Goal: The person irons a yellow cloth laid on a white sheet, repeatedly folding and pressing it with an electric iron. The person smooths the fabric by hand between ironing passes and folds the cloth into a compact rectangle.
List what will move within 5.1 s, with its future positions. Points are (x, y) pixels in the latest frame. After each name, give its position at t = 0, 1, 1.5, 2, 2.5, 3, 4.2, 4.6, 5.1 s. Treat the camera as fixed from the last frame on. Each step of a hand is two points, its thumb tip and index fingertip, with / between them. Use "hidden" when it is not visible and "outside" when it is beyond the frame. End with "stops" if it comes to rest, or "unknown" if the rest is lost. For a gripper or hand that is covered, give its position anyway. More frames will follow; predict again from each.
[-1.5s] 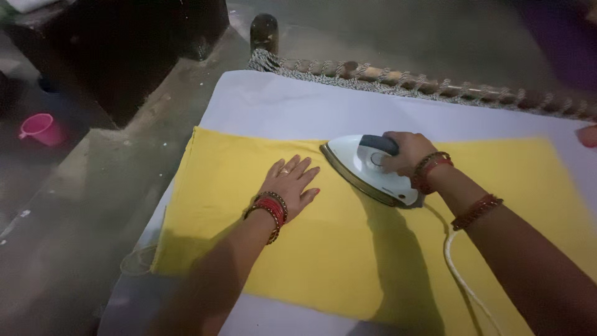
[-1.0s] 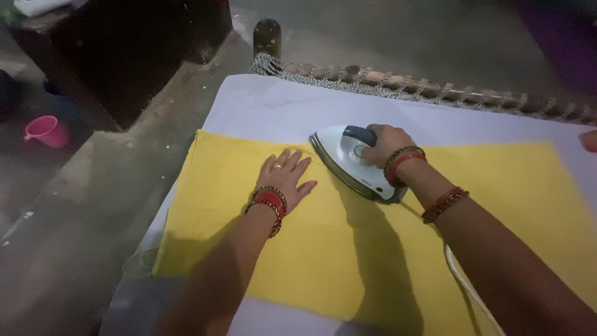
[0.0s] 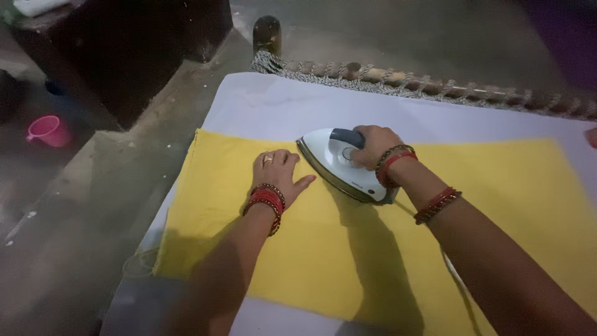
white and grey electric iron: (343, 165) (479, 184) (484, 205) (593, 220) outside outside outside outside outside
left hand: (312, 178)/(294, 158) (310, 177)/(295, 151) (402, 202)/(387, 200) outside outside (436, 296)/(453, 265) (429, 297)/(444, 267) (314, 160)/(322, 135) (228, 157)/(232, 151)
right hand: (354, 156)/(354, 141) (486, 170)/(499, 164) (500, 197)/(515, 179) outside outside outside outside (490, 170)/(480, 153) (530, 167)/(530, 161)

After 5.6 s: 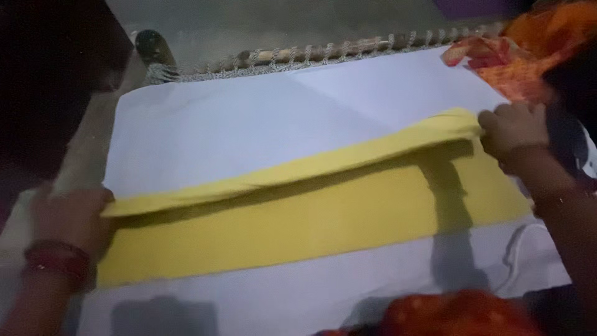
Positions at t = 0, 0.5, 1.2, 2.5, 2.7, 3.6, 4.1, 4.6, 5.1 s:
yellow cloth: (308, 205) (303, 228) (305, 222) (305, 222) (305, 222) (293, 231) (307, 231) (302, 171) (315, 157)
left hand: (112, 223)/(107, 208) (101, 275)/(108, 261) (245, 227)/(254, 215) (305, 226)/(302, 191) (253, 233)/(241, 196) (119, 248)/(109, 235) (120, 246)/(115, 241) (95, 199)/(88, 202) (141, 193)/(134, 197)
right hand: (485, 138)/(485, 129) (507, 215)/(507, 212) (377, 214)/(375, 199) (396, 176)/(399, 146) (379, 177)/(383, 153) (421, 157)/(444, 138) (474, 183)/(496, 179) (497, 128)/(527, 109) (398, 188)/(401, 160)

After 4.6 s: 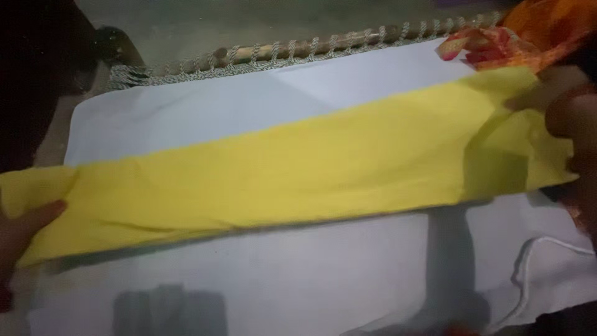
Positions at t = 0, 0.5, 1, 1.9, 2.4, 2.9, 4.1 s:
yellow cloth: (289, 175) (301, 162) (292, 161) (305, 169) (305, 169) (293, 166) (295, 171)
left hand: (73, 215)/(68, 216) (121, 207)/(116, 209) (103, 207)/(85, 203) (215, 202)/(208, 178) (203, 224)/(187, 204) (166, 223)/(164, 219) (122, 222)/(111, 230)
right hand: (493, 123)/(524, 102) (389, 191)/(391, 162) (434, 163)/(432, 151) (382, 158)/(380, 134) (373, 135)/(373, 119) (231, 218)/(234, 209) (233, 199)/(236, 193)

